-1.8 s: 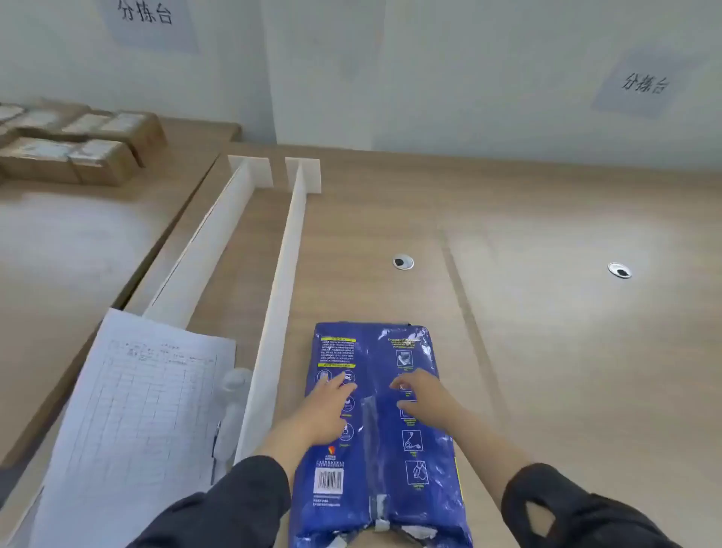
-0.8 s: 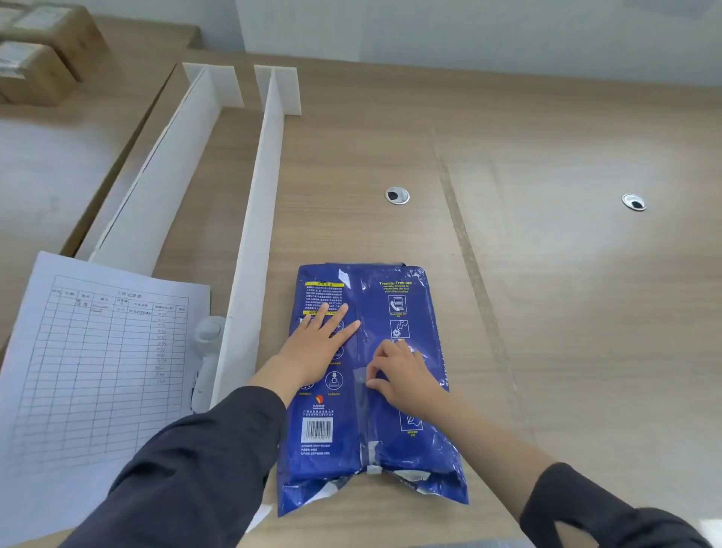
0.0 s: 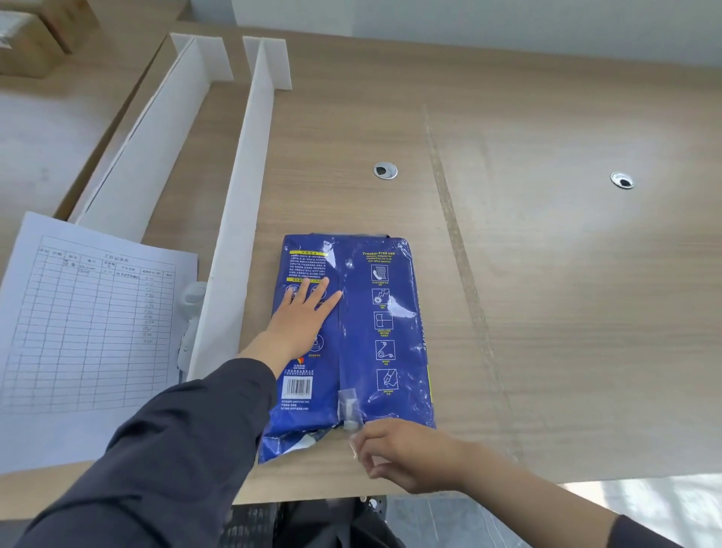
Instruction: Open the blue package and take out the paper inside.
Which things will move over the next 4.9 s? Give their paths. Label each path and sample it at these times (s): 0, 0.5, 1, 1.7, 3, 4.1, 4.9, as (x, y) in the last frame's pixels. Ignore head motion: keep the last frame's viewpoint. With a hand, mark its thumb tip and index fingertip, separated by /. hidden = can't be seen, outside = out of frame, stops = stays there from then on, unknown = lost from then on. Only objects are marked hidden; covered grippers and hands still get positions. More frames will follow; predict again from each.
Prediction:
stack of white paper: hidden hidden hidden hidden (363, 502) (363, 502) (383, 423)
left hand: (305, 327)/(336, 284) (311, 345)/(333, 306) (330, 371)/(334, 332) (346, 454)/(344, 367) (324, 398)/(334, 354) (292, 388)/(326, 363) (316, 458)/(312, 394)
right hand: (370, 461)/(373, 463) (364, 469)/(365, 464) (376, 466)/(352, 466) (371, 523)/(371, 470) (355, 394)/(341, 381) (409, 379)/(389, 363) (395, 417)/(379, 365)

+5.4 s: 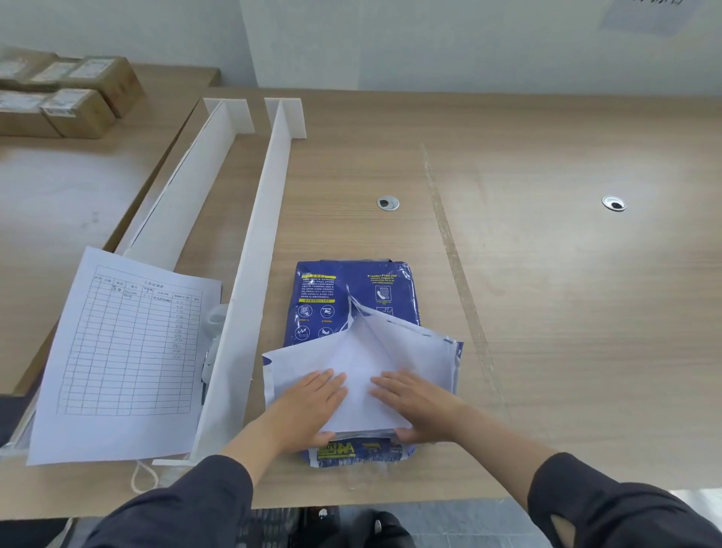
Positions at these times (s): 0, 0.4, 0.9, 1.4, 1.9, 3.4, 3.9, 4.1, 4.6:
blue paper package: (355, 341) (355, 340) (354, 340) (353, 340) (352, 339) (361, 306) stops
stack of white paper: (359, 386) (358, 383) (354, 377) (350, 373) (345, 373) (352, 345) hidden hidden (470, 199)
left hand: (323, 460)/(328, 405) (333, 427)/(346, 387) (316, 467)/(327, 421) (331, 427)/(349, 376) (309, 454)/(321, 421) (322, 367)/(331, 360) (336, 359)/(343, 350) (335, 355)/(352, 349) (343, 238)/(356, 240)
right hand: (392, 424)/(369, 381) (392, 422)/(369, 388) (379, 414)/(359, 381) (378, 410)/(358, 382) (369, 424)/(355, 378) (409, 332)/(391, 343) (424, 356)/(404, 400) (419, 355)/(414, 376) (478, 251)/(466, 264)

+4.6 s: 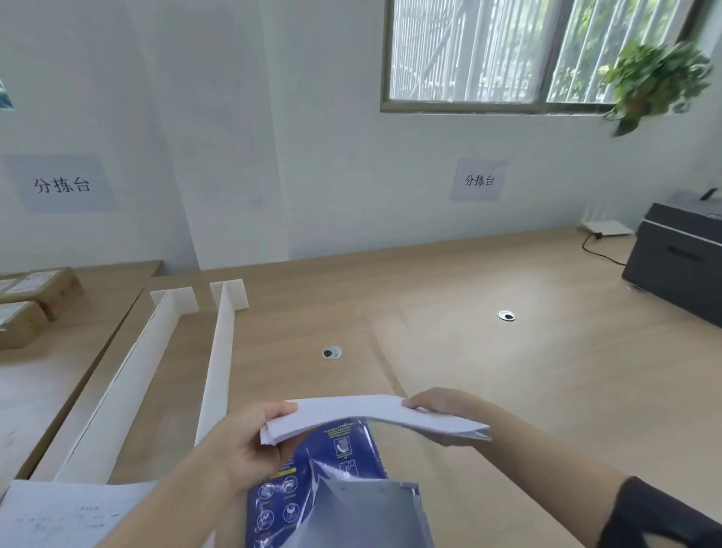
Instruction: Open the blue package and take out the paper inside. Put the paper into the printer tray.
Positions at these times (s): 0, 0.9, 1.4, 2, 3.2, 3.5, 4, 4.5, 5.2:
stack of white paper: (367, 414) (629, 360) outside outside outside outside outside outside outside
left hand: (300, 412)/(310, 411) (564, 349)/(583, 344) outside outside outside outside outside outside outside
right hand: (409, 391)/(405, 403) (712, 374)/(707, 368) outside outside outside outside outside outside outside

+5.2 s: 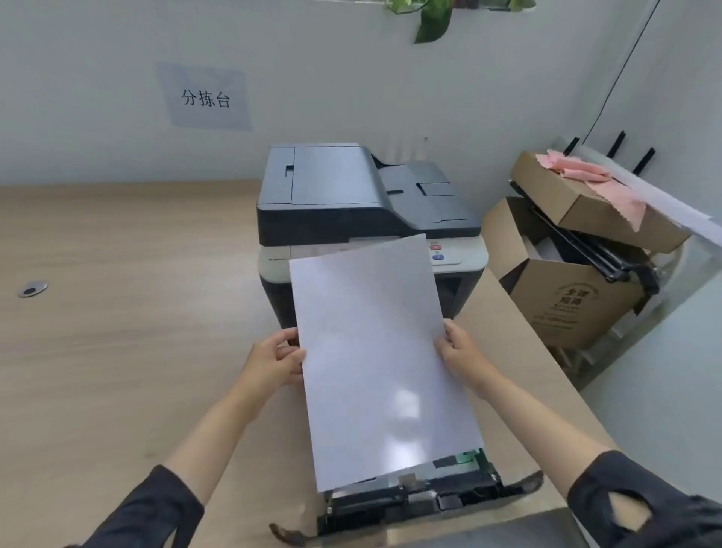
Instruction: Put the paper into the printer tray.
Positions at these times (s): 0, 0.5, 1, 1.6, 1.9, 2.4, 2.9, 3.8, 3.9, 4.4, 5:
stack of white paper: (378, 359) (411, 425) (403, 425) (392, 406) (393, 406) (391, 407) (392, 400) (391, 398) (391, 398) (391, 398) (392, 392)
black printer paper tray: (400, 486) (400, 486) (400, 486) (400, 486) (400, 486) (400, 486) (400, 486) (400, 486) (400, 486) (400, 486) (389, 425)
left hand: (303, 349)/(308, 328) (345, 403)/(337, 396) (339, 401)/(334, 393) (334, 379)/(331, 370) (329, 387)/(340, 389) (324, 395)/(337, 392) (341, 393)/(338, 400) (329, 444)/(332, 442) (329, 445)/(330, 443) (360, 432)/(355, 429) (411, 541)/(419, 480)
right hand: (437, 340)/(423, 337) (465, 393)/(447, 399) (452, 396)/(437, 391) (435, 381)/(434, 369) (439, 383)/(437, 376) (430, 373)/(431, 365) (426, 385)/(445, 388) (456, 417)/(471, 429) (457, 417)/(469, 429) (445, 423)/(451, 431) (457, 524)/(414, 479)

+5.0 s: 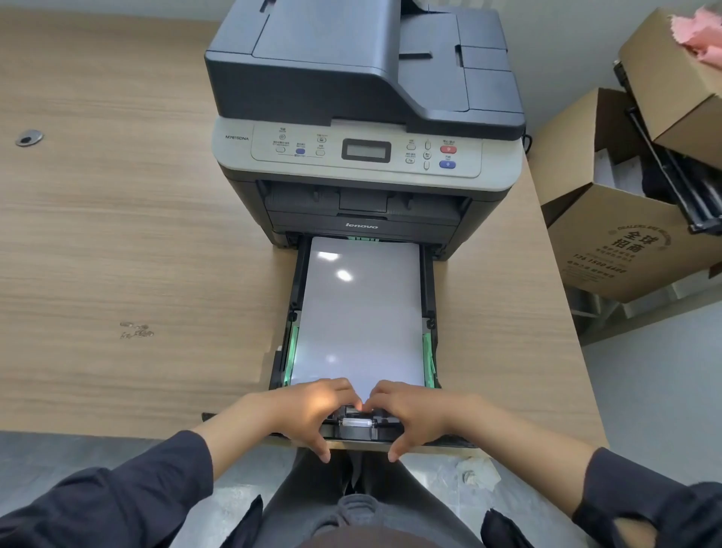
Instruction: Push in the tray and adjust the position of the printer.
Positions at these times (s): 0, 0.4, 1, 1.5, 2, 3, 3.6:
stack of white paper: (361, 314) (361, 304) (364, 278) (367, 261) hidden hidden hidden
black printer paper tray: (361, 341) (361, 326) (363, 297) (363, 273) (364, 254) (362, 244) (360, 242)
left hand: (334, 457)/(363, 404) (334, 404)/(353, 377) (310, 339)/(270, 277) (284, 290)/(230, 243) (286, 255)/(261, 207) (286, 243)/(262, 223) (261, 223)/(233, 177)
right hand: (384, 455)/(360, 402) (393, 408)/(377, 388) (421, 365)/(443, 314) (422, 305)/(479, 255) (425, 271)/(463, 231) (434, 254)/(454, 240) (468, 231)/(507, 188)

